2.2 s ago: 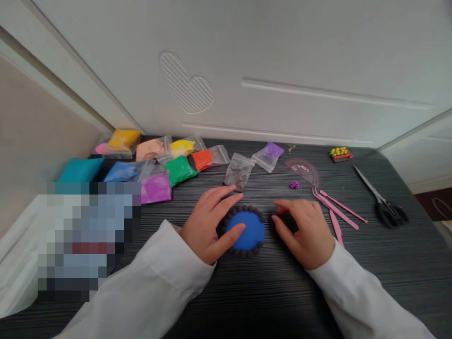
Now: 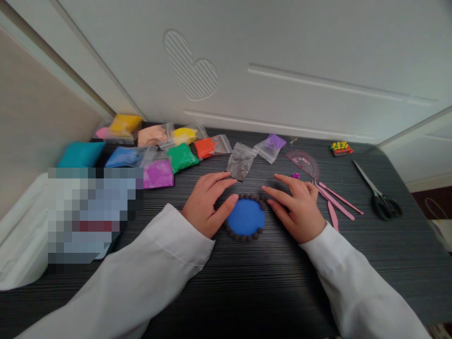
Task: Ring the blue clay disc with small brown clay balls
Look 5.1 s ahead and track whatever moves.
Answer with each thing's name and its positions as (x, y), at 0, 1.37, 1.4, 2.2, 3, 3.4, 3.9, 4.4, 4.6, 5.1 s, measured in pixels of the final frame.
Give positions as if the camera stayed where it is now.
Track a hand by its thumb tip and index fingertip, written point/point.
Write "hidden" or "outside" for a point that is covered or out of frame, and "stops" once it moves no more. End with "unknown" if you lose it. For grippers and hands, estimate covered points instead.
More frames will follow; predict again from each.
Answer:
small brown clay ball: hidden (272, 215) (272, 216) (266, 226) stops
left hand: (234, 198)/(237, 183) (251, 241)/(257, 223) (253, 242)/(258, 225) (263, 238)/(261, 227) (263, 242)/(260, 229) (259, 238)/(258, 232) (261, 240)/(261, 230) (263, 235)/(263, 229) stops
right hand: (273, 201)/(264, 191) (280, 222)/(274, 215) (279, 225)/(274, 217) (274, 233)/(267, 225) stops

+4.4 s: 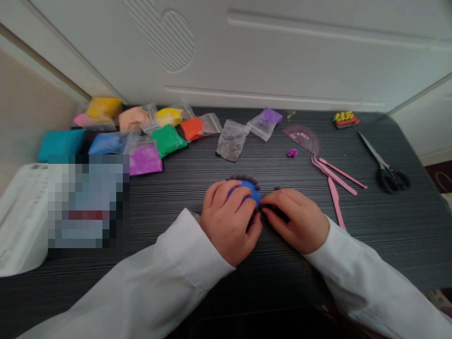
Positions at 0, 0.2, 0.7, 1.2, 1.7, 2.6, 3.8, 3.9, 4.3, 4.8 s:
right hand: (268, 213)/(260, 206) (268, 213)/(260, 206) (270, 212)/(262, 204) (269, 213)/(263, 202) (266, 218)/(255, 209) (276, 205)/(269, 197) (267, 210)/(259, 201) (267, 210)/(258, 201) (267, 210)/(259, 201) (269, 208)/(265, 204)

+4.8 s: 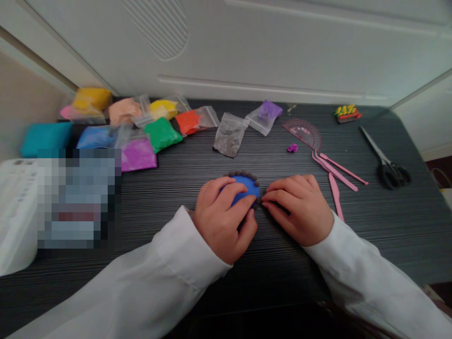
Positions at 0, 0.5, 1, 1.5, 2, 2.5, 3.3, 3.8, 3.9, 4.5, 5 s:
left hand: (251, 214)/(257, 199) (252, 214)/(258, 201) (254, 217)/(261, 199) (236, 194)/(240, 181) (232, 190)/(238, 180) (221, 181)/(227, 174) (214, 168)/(221, 164) (220, 172)/(227, 167) (220, 172)/(228, 167) (225, 176)/(232, 167) (245, 185)/(256, 175)
right hand: (269, 205)/(264, 200) (266, 206)/(263, 202) (288, 188)/(283, 176) (269, 199)/(262, 193) (270, 199)/(269, 194) (274, 195)/(276, 192) (275, 185)/(264, 176) (265, 188)/(260, 177) (264, 188)/(259, 177) (263, 188)/(258, 176) (264, 188)/(263, 183)

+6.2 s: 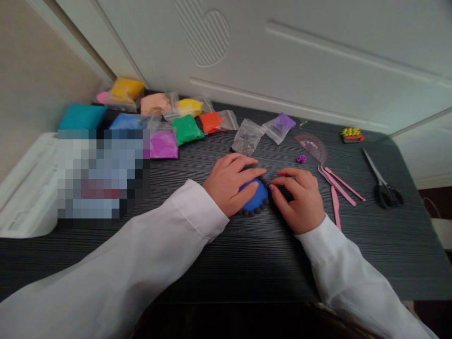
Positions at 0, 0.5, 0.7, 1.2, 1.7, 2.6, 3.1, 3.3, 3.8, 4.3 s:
left hand: (257, 185)/(266, 174) (255, 184)/(265, 172) (252, 182)/(261, 172) (251, 182)/(260, 173) (253, 184)/(260, 174) (255, 178)/(259, 174) (256, 177)/(258, 174) (255, 177)/(257, 171) (245, 175)/(246, 171) (247, 175)/(248, 169)
right hand: (274, 189)/(272, 185) (273, 190)/(270, 183) (272, 191)/(268, 180) (267, 192)/(262, 177) (267, 193)/(262, 178) (270, 191)/(265, 178) stops

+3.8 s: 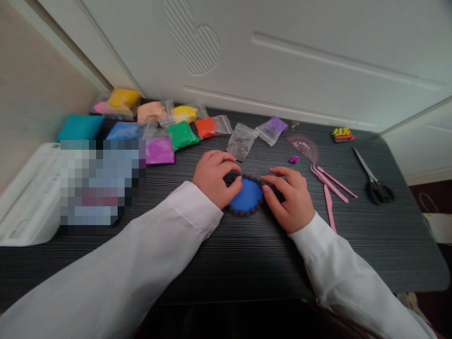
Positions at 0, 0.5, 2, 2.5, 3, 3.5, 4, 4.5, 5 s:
left hand: (240, 177)/(240, 173) (242, 177)/(242, 171) (246, 176)/(247, 174) (238, 169)/(242, 165) (221, 153)/(224, 152) (219, 150)/(223, 153) (251, 219)/(253, 205) (240, 218)/(245, 210) (240, 220)/(245, 213)
right hand: (267, 190)/(262, 179) (267, 191)/(262, 179) (258, 190)/(252, 176) (281, 179)/(274, 163) (278, 187)/(280, 184) (288, 176)/(285, 188) (281, 181)/(276, 170) stops

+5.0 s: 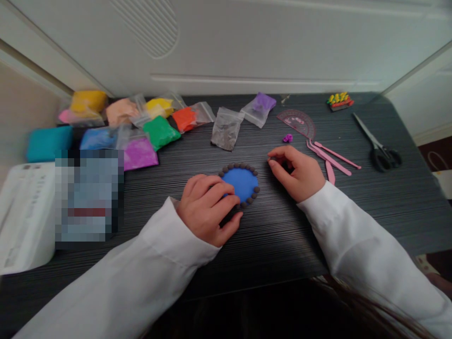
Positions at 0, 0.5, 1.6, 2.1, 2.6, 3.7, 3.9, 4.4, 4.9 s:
left hand: (236, 212)/(240, 204) (234, 211)/(240, 206) (249, 206)/(249, 199) (255, 205)/(255, 195) (255, 204)/(257, 198) (258, 205)/(261, 191) (257, 205)/(262, 191) (258, 201)/(256, 187) (262, 197)/(257, 189)

